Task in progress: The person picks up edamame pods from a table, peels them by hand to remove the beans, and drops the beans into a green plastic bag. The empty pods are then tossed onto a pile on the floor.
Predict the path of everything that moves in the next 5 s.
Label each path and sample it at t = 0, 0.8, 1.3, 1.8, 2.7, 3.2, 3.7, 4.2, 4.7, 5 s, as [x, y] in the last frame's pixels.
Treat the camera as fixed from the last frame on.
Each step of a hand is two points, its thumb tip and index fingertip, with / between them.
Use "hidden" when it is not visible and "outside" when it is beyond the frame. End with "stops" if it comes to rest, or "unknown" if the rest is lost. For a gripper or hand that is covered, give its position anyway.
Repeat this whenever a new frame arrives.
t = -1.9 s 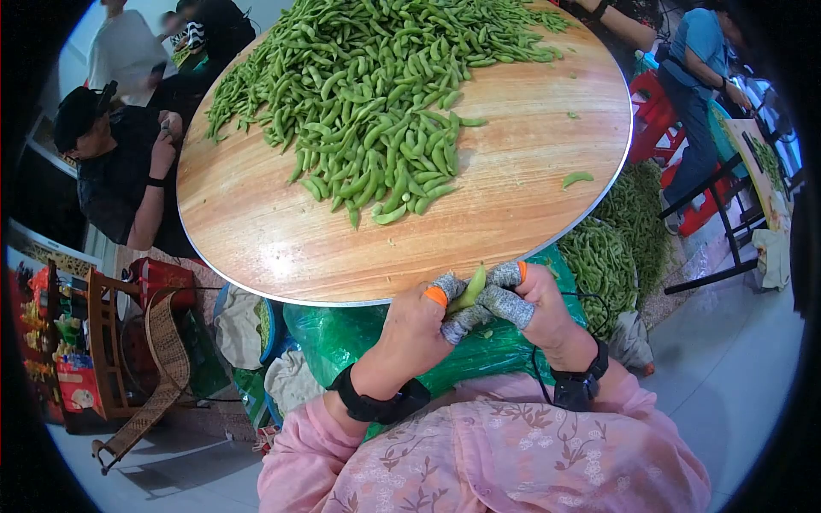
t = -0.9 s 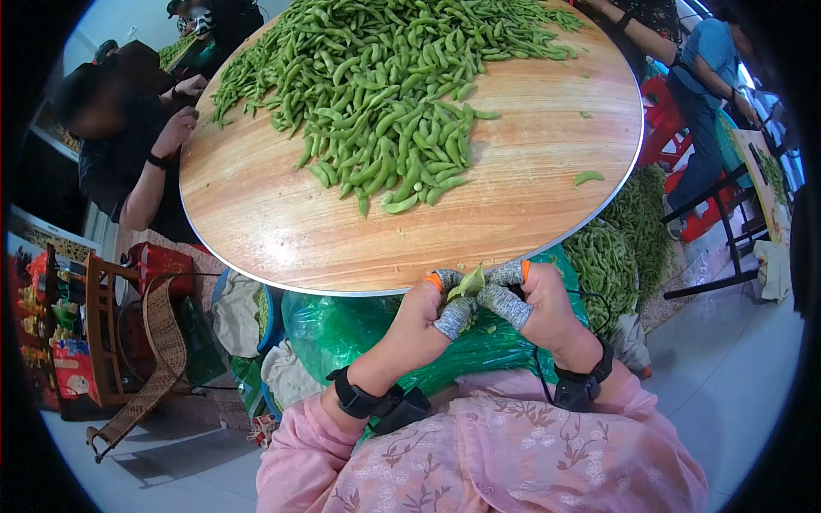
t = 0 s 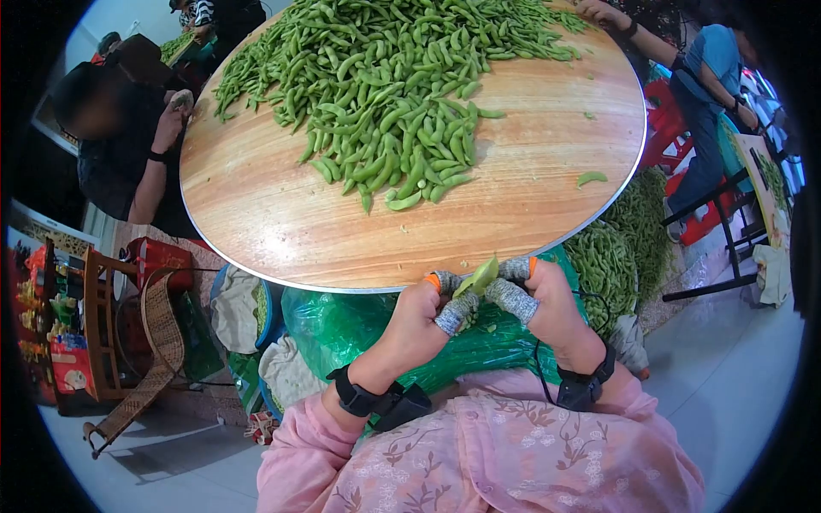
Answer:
green edamame pod: [480, 277] [469, 288] [482, 289] [470, 300] [464, 302] [463, 298] [463, 293] [467, 289] [487, 302] [493, 306]
left hand: [471, 302]/[473, 292] [465, 299]/[478, 290] [454, 301]/[464, 284] [470, 294]/[476, 283] [453, 283]/[468, 282] [453, 285]/[467, 284] [452, 282]/[469, 286] [451, 282]/[472, 280] [464, 298]/[478, 285] [467, 302]/[464, 279]
right hand: [491, 291]/[485, 282] [489, 309]/[476, 287] [492, 298]/[483, 284] [488, 314]/[479, 295] [492, 315]/[492, 304] [490, 316]/[492, 305] [490, 313]/[487, 300] [489, 308]/[482, 292] [492, 308]/[476, 291] [495, 311]/[480, 292]

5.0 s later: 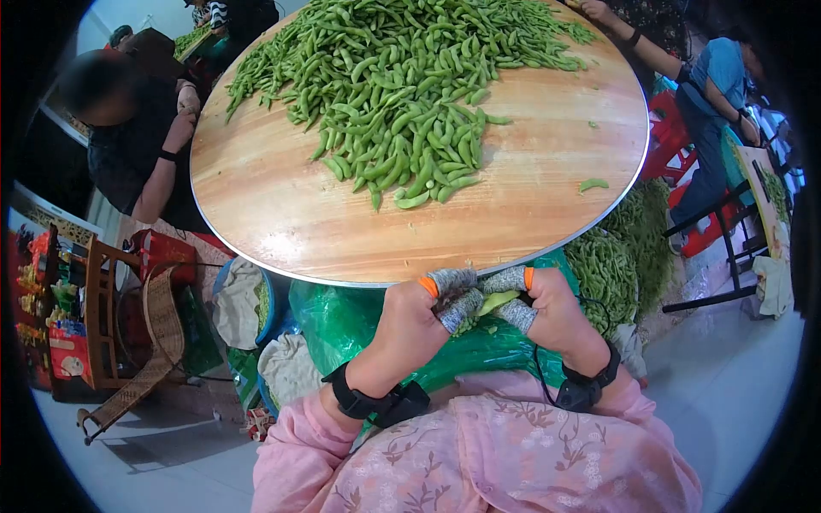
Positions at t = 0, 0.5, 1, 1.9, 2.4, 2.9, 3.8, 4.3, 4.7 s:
green edamame pod: [495, 301] [492, 304] [485, 317] hidden hidden hidden hidden hidden hidden
curved green edamame pod: [412, 201] [412, 201] [412, 201] [419, 199] [434, 227] [454, 254] [482, 290] [474, 293] [474, 293]
left hand: [470, 297]/[468, 275] [452, 310]/[458, 290] [464, 324]/[467, 303] [418, 214]/[413, 194] [415, 232]/[412, 217] [446, 263]/[439, 255] [475, 308]/[474, 290] [467, 295]/[465, 291] [473, 313]/[475, 303]
right hand: [497, 306]/[483, 288] [497, 309]/[483, 297] [490, 324]/[482, 312] [630, 275]/[633, 272] [540, 274]/[531, 264] [505, 279]/[494, 273] [495, 291]/[481, 289] [489, 300]/[483, 294] [490, 302]/[479, 296]

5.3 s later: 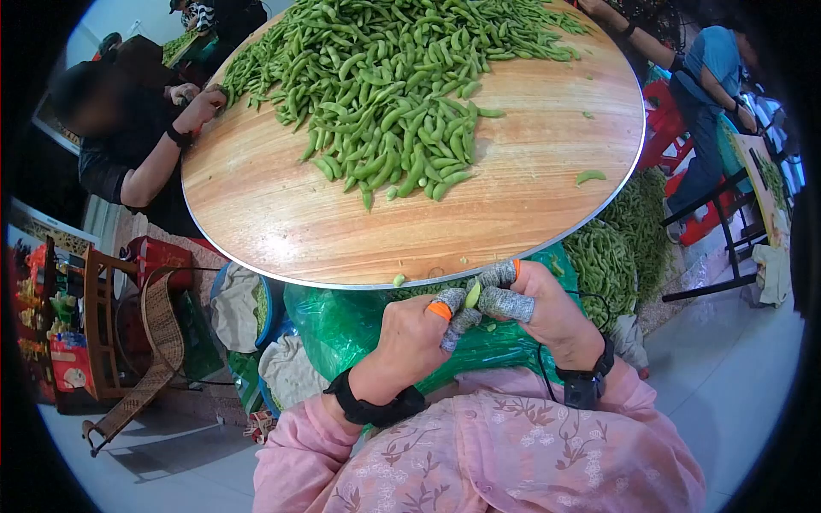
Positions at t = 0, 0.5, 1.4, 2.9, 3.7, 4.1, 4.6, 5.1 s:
green edamame pod: hidden hidden hidden [478, 283] [466, 297] [482, 281] [477, 278] [470, 287]
left hand: [456, 319]/[462, 296] [469, 303]/[469, 308] [412, 194]/[396, 183] [481, 304]/[477, 295] [450, 301]/[454, 280] [450, 313]/[460, 278] [470, 305]/[473, 291] [456, 309]/[467, 298]
right hand: [481, 301]/[467, 295] [483, 310]/[471, 301] [612, 254]/[612, 243] [495, 279]/[483, 280] [484, 298]/[470, 283] [498, 277]/[490, 281] [478, 298]/[466, 289] [477, 303]/[472, 296]

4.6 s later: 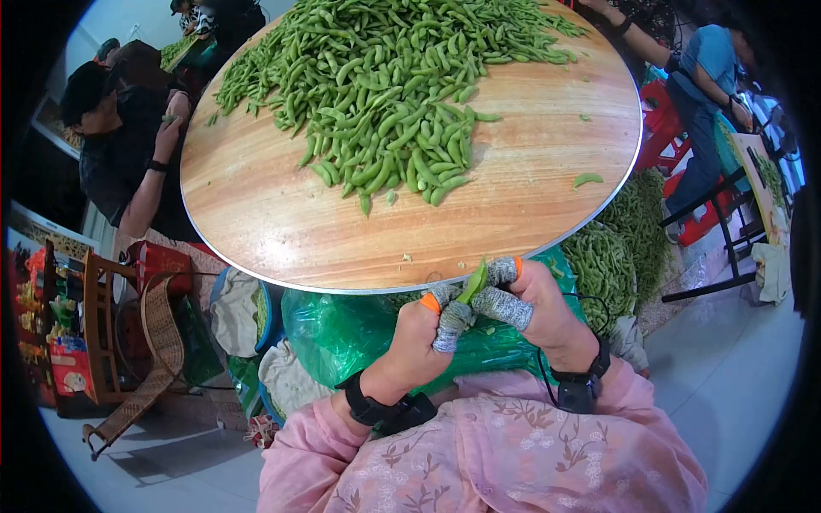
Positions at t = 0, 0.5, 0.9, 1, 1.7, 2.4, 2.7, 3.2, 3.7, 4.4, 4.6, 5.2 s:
long green edamame pod: [453, 182] [453, 182] [453, 182] [453, 182] [453, 182] [477, 269] [469, 281] [467, 294] [477, 280] [476, 286] [475, 286] [481, 277]
left hand: [468, 309]/[471, 295] [454, 313]/[466, 302] [484, 323]/[476, 313] [487, 324]/[480, 314] [442, 226]/[435, 211] [471, 289]/[474, 289] [462, 302]/[466, 305] [474, 321]/[478, 318] [463, 301]/[459, 285] [475, 300]/[471, 302] [470, 300]/[468, 302] [450, 316]/[461, 291]
right hand: [476, 302]/[464, 294] [475, 307]/[470, 301] [487, 303]/[477, 296] [490, 307]/[481, 302] [606, 258]/[603, 241] [503, 276]/[486, 270] [493, 283]/[483, 298] [478, 293]/[472, 306] [485, 291]/[480, 296] [483, 299]/[476, 297] [484, 294]/[479, 294] [484, 296]/[473, 299]

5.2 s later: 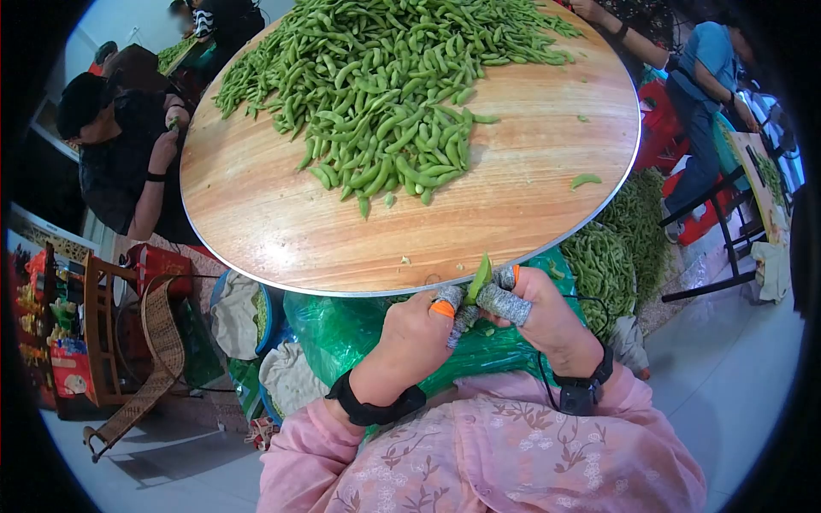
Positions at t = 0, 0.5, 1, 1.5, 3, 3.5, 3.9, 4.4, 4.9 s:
long green edamame pod: [478, 278] [474, 279] [470, 280] [466, 285] [457, 302] hidden hidden hidden hidden
left hand: [449, 318]/[460, 292] [444, 321]/[460, 290] [457, 309]/[458, 293] [454, 298]/[459, 302] [446, 291]/[462, 295] [416, 248]/[422, 226] [401, 181]/[395, 173] [442, 280]/[443, 254] [421, 296]/[420, 275]
right hand: [482, 297]/[471, 300] [481, 300]/[468, 301] [475, 305]/[465, 303] [474, 311]/[463, 297] [479, 319]/[465, 304] [609, 262]/[606, 241] [557, 270]/[553, 246] [474, 259]/[461, 265] [458, 270]/[453, 274]

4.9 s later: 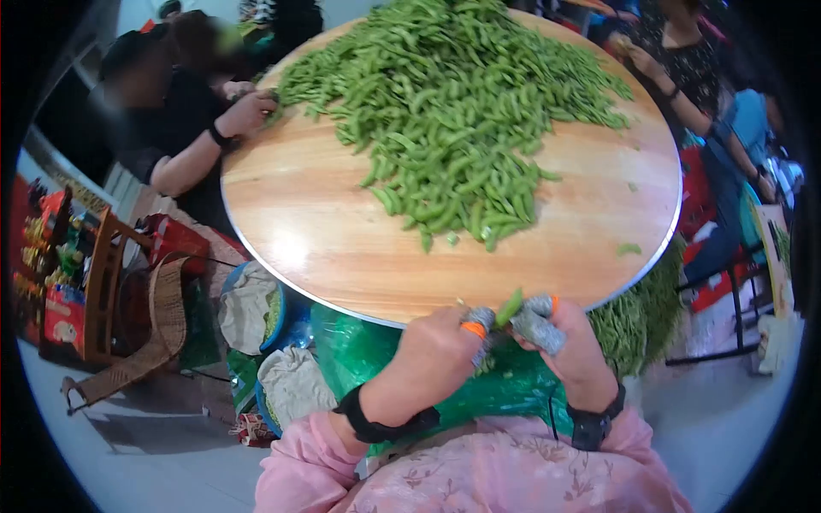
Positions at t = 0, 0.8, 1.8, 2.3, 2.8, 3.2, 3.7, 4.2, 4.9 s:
green edamame pod: [508, 308] [513, 326] [507, 341] [506, 336] [497, 348] [502, 352] [524, 346] [589, 331] hidden
left hand: [475, 340]/[479, 320] [501, 354]/[505, 337] [506, 360]/[515, 349] [505, 357]/[507, 356] [494, 363]/[492, 346] [494, 368]/[502, 354] [518, 363]/[520, 352] [494, 305]/[502, 293] [489, 305]/[485, 292]
right hand: [519, 323]/[510, 324] [517, 332]/[512, 334] [513, 350]/[510, 350] [512, 351]/[506, 349] [512, 357]/[509, 351] [515, 365]/[508, 358] [538, 363]/[533, 353] [598, 334]/[594, 327] [641, 319]/[641, 315]

